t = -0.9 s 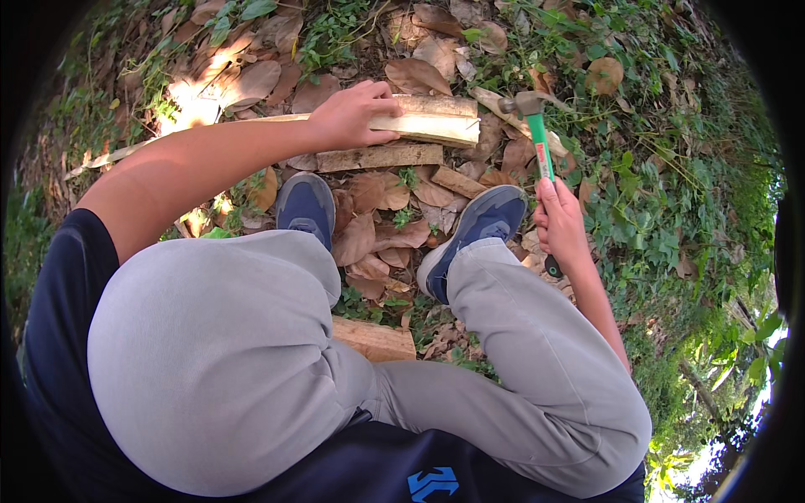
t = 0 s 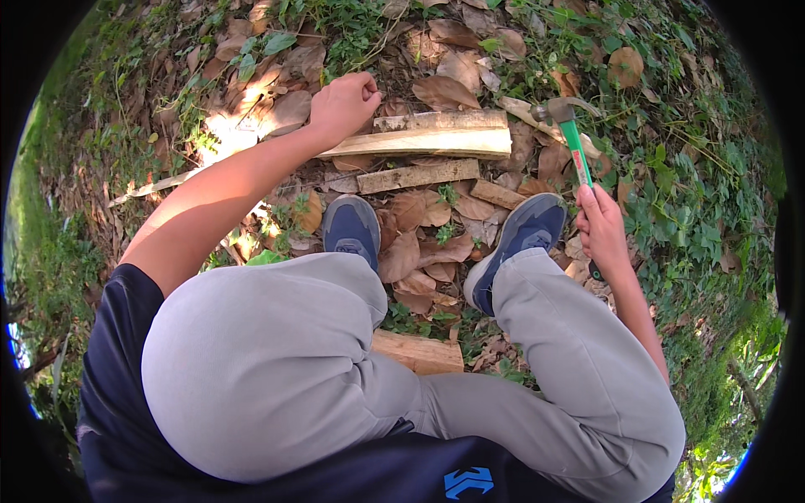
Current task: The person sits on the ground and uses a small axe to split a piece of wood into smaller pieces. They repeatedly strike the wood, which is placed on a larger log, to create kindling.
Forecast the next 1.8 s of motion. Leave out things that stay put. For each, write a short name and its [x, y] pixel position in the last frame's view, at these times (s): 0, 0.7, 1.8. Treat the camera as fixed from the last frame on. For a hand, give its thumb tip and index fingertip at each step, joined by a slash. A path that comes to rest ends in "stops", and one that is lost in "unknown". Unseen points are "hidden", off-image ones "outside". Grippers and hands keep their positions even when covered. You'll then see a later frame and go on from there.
left hand: [378, 94]/[369, 91] [362, 95]/[356, 93] [500, 130]/[504, 117]

